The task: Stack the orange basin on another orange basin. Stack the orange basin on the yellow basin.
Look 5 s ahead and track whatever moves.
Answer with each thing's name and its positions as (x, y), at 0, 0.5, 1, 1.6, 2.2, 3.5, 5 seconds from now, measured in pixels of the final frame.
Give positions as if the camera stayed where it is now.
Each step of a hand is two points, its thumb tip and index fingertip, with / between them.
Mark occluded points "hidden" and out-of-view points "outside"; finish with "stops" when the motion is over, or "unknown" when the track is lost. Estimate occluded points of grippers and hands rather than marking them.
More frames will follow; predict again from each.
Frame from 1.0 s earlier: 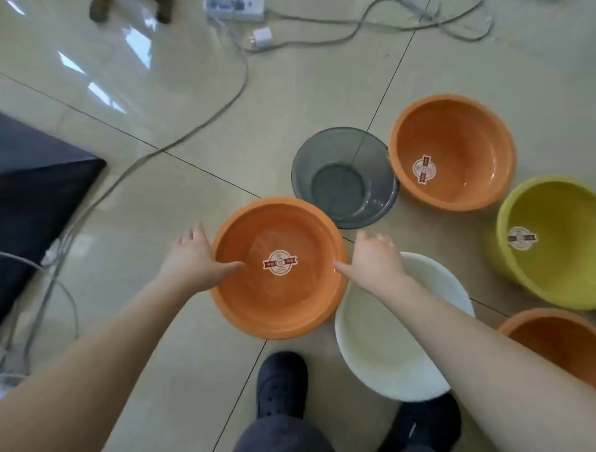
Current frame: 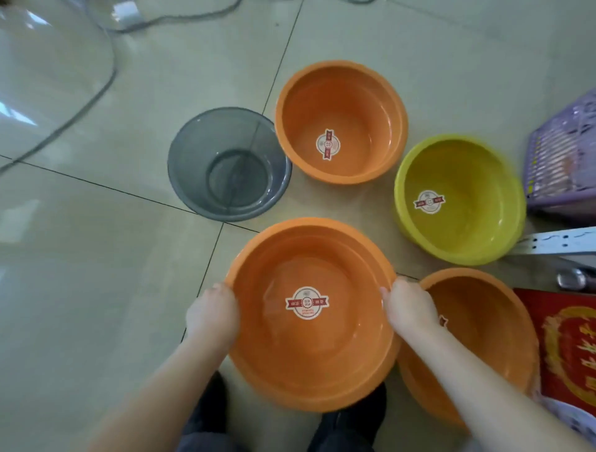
orange plastic basin: (470, 343) (470, 343) (457, 346) (428, 343) (307, 313) (318, 256) hidden
orange plastic basin: (341, 122) (341, 122) (341, 122) (341, 122) (341, 122) (360, 89) (382, 278)
left hand: (227, 297)/(221, 299) (364, 302)/(352, 242) (433, 310)/(423, 268) (311, 258)/(315, 254) (233, 293)/(230, 294) (272, 59)/(264, 59) (474, 178)/(416, 167)
right hand: (386, 283)/(395, 295) (442, 338)/(482, 324) (497, 393)/(524, 414) (529, 371)/(537, 392) (374, 308)/(382, 317) (436, 90)/(455, 87) (539, 217)/(570, 240)

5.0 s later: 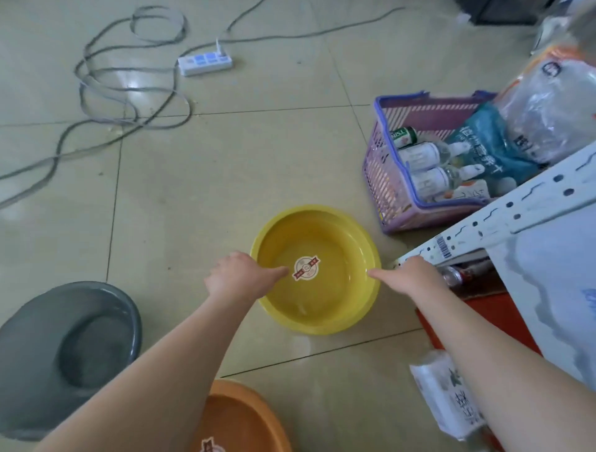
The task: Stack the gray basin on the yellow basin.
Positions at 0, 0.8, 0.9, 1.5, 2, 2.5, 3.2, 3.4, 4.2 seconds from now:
yellow plastic basin: (315, 269) (209, 400) outside outside outside outside outside outside outside
gray translucent basin: (65, 354) (65, 354) (65, 354) (65, 354) (65, 354) (68, 356) outside outside outside
left hand: (289, 268)/(243, 273) (92, 401)/(75, 398) outside outside outside outside outside outside outside
right hand: (364, 269)/(406, 269) (324, 368)/(338, 374) (295, 444)/(311, 444) outside (64, 340)/(100, 297) (128, 309)/(139, 299) outside outside outside

